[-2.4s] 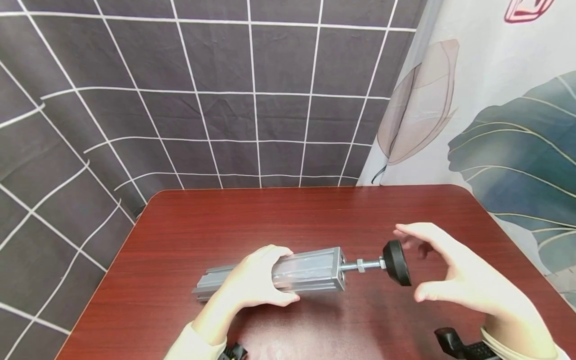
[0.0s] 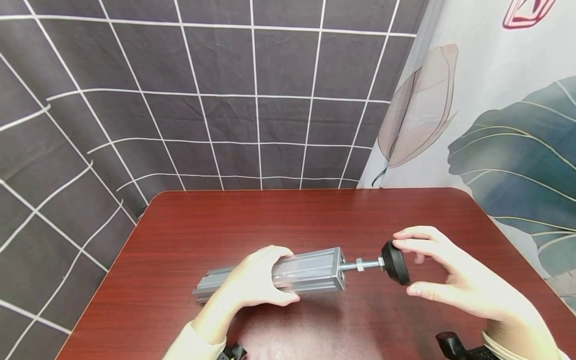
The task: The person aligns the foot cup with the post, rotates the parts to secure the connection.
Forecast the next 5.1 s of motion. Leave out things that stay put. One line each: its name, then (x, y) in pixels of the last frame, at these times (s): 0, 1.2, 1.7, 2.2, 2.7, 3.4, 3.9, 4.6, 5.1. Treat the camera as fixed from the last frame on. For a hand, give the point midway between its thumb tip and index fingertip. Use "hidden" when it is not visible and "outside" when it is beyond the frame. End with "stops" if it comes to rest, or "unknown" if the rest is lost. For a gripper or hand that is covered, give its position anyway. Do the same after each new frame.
right hand: (407, 271) (405, 260) (407, 267) (411, 270) (408, 260) (407, 264) (411, 269) (410, 269) (403, 256)

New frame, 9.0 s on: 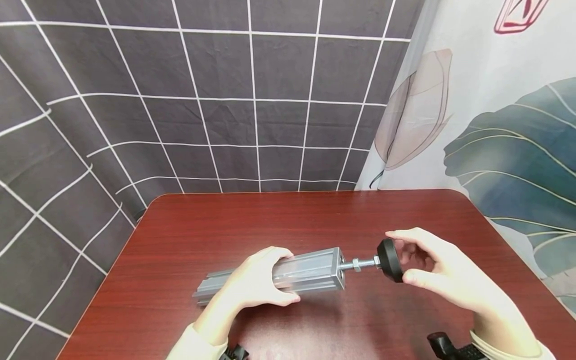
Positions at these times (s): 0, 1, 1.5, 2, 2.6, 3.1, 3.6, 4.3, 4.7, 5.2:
right hand: (401, 261) (404, 269) (400, 262) (401, 268) (401, 273) (405, 266) (401, 264) (396, 266) (401, 268) (395, 264)

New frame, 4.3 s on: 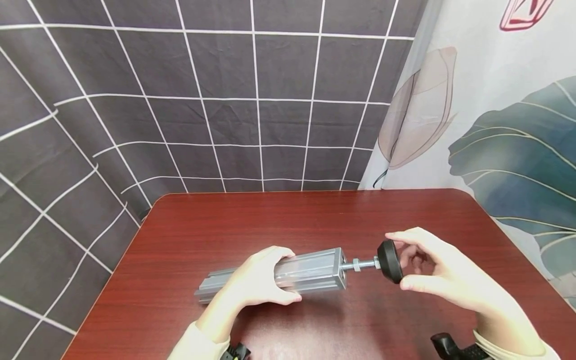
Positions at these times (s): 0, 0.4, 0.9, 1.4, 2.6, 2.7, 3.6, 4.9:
right hand: (399, 266) (405, 267) (399, 264) (402, 271) (404, 265) (408, 267) stops

